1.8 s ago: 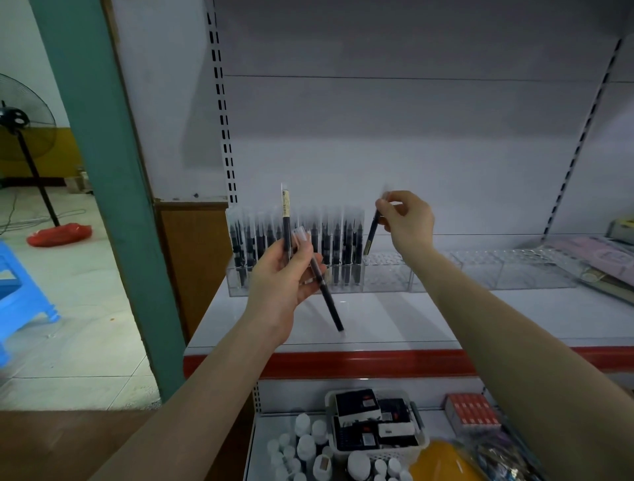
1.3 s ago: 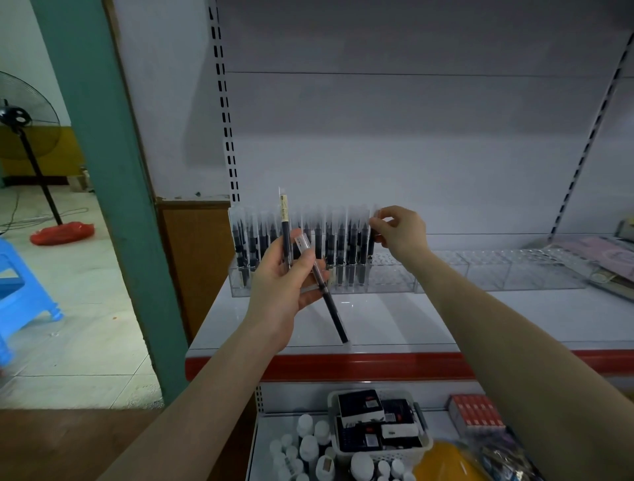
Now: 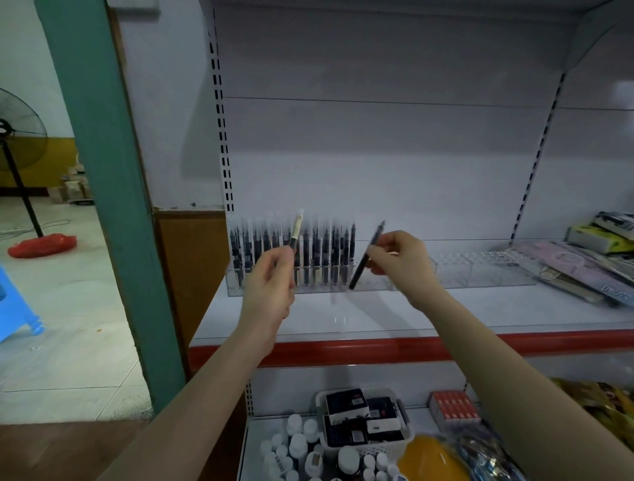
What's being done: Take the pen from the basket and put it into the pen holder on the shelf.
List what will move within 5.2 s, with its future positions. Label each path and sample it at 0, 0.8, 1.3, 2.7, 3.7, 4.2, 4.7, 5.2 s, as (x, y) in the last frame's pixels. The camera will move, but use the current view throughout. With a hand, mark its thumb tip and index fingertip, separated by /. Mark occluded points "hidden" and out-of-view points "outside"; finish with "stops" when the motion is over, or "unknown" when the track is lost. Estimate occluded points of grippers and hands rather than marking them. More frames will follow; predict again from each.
black gel pen: (367, 256) (355, 246) hidden hidden hidden hidden hidden hidden
black gel pen: (295, 236) (302, 283) (296, 260) (359, 240) (355, 253) hidden hidden hidden
left hand: (290, 249)/(299, 254) (312, 292)/(299, 239) (287, 251)/(282, 244) (350, 326)/(339, 318) (350, 328)/(337, 319) (348, 324)/(335, 316) outside outside
right hand: (369, 248)/(372, 243) (359, 234)/(360, 229) (348, 248)/(345, 259) (370, 205)/(369, 199) (361, 226)/(359, 221) (381, 255)/(380, 250) outside outside

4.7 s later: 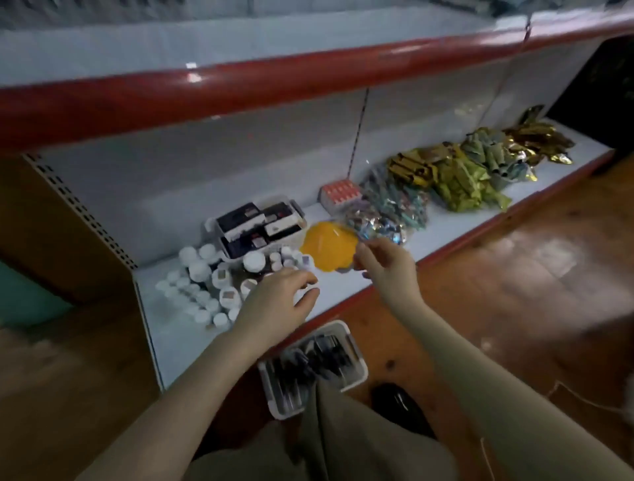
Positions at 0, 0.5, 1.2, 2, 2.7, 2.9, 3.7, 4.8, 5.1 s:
black gel pen: hidden hidden hidden (347, 324) (347, 204) (315, 61) outside outside hidden
bunch of black pens: hidden hidden (307, 372) (303, 330) (287, 88) outside outside outside outside
left hand: (320, 284)/(317, 281) (313, 369)/(304, 379) (322, 377)/(302, 381) (315, 330)/(313, 327) (316, 113)/(301, 113) outside outside outside outside
right hand: (361, 247)/(357, 254) (350, 354)/(348, 355) (353, 372)/(346, 363) (359, 342)/(354, 345) (330, 173)/(329, 174) (307, 25)/(307, 27) outside outside outside

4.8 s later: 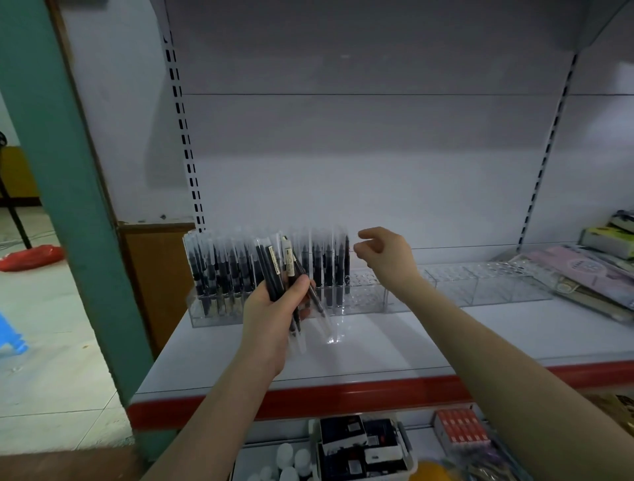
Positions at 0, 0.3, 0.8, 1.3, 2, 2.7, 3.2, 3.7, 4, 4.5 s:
bunch of black pens: (280, 273) (289, 269) (273, 266) (277, 266) (279, 275) (254, 253) (278, 260) (280, 263) (277, 266) (273, 268)
black gel pen: (309, 286) (326, 289) (353, 263) (369, 241) (350, 263) hidden hidden hidden hidden hidden
black gel pen: hidden hidden hidden hidden hidden (308, 283) (377, 252) (364, 252) (352, 262) (352, 265)
black gel pen: hidden hidden hidden hidden hidden hidden hidden (308, 256) (314, 295) (322, 303)
left hand: (305, 276)/(305, 274) (316, 272)/(316, 272) (301, 270)/(300, 269) (300, 271)/(304, 264) (302, 281)/(301, 270) (285, 252)/(277, 233) (292, 252)/(303, 259) (303, 264)/(305, 261) (303, 268)/(310, 266) (302, 269)/(293, 249)
right hand: (357, 244)/(357, 235) (330, 305)/(331, 296) (382, 251)/(384, 256) (387, 213)/(386, 209) (349, 242)/(350, 243) (328, 318)/(328, 306) (410, 228)/(408, 228) (379, 223)/(374, 219) (360, 229)/(353, 227) (357, 236)/(354, 238)

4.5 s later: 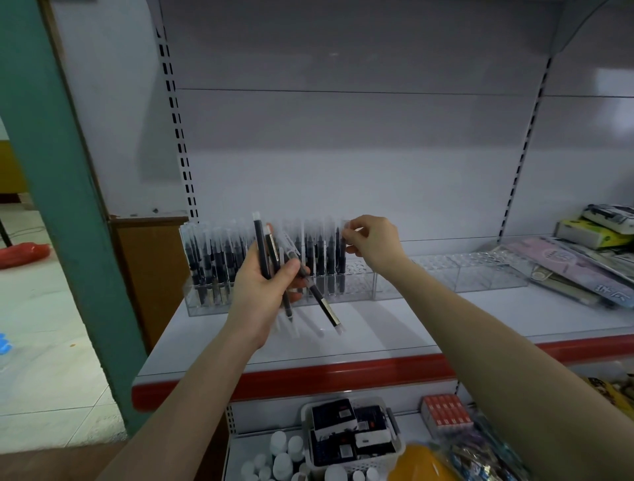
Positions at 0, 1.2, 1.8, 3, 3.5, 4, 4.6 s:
bunch of black pens: (268, 256) (284, 252) hidden hidden hidden hidden hidden
black gel pen: (315, 288) (369, 256) (355, 230) (349, 254) hidden hidden hidden
black gel pen: hidden hidden (306, 278) (309, 286) (314, 272) (325, 259) (380, 241)
black gel pen: hidden hidden (282, 244) (274, 252) (251, 251) (252, 256) (299, 249)
left hand: (296, 257)/(288, 237) (299, 245)/(309, 247) (306, 247)/(302, 219) (303, 257)/(296, 231) (288, 252)/(272, 245) (292, 250)/(276, 255) (305, 254)/(310, 276)
right hand: (347, 227)/(345, 230) (367, 263)/(366, 253) (359, 222)/(359, 217) (353, 251)/(353, 248) (349, 245)/(346, 254) (357, 259)/(360, 250) (413, 213)/(417, 208)

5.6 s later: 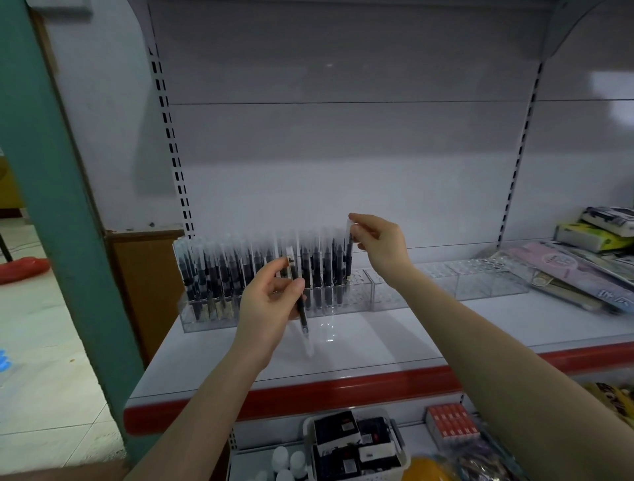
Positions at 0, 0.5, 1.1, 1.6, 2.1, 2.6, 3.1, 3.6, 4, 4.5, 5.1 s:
black gel pen: (299, 300) (304, 302) (325, 280) (367, 279) (359, 247) (351, 264) (351, 269) hidden hidden hidden hidden
left hand: (301, 278)/(289, 251) (302, 275)/(280, 234) (297, 271)/(283, 274) (356, 351)/(333, 330) (365, 366)/(341, 347) (366, 366)/(341, 346) (367, 366)/(341, 346) (367, 365)/(341, 340) outside outside outside
right hand: (355, 227)/(351, 214) (352, 236)/(349, 223) (365, 281)/(364, 280) (394, 251)/(392, 252) (375, 218)/(369, 213) (361, 235)/(353, 232) (360, 249)/(358, 242) (395, 307)/(385, 318) outside outside outside

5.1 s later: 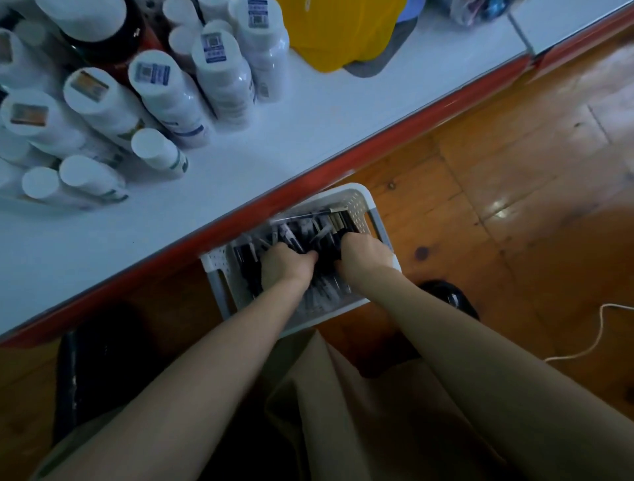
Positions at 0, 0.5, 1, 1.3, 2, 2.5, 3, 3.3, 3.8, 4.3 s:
left hand: (314, 248)/(300, 257) (298, 245)/(301, 257) unknown
right hand: (345, 256)/(345, 255) (345, 267)/(357, 279) unknown

